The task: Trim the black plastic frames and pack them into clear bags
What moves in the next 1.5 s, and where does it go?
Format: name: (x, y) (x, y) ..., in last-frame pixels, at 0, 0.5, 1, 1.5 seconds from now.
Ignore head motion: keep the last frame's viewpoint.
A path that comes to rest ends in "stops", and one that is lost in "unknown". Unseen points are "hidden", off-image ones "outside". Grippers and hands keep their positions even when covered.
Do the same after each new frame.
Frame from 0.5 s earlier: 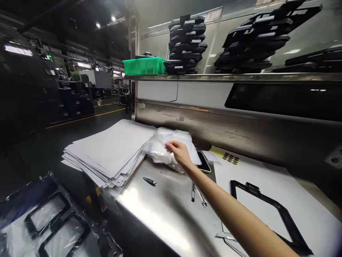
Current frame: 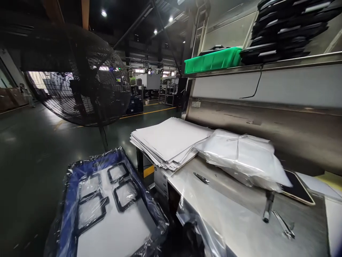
clear plastic bag: (229, 209) outside outside outside

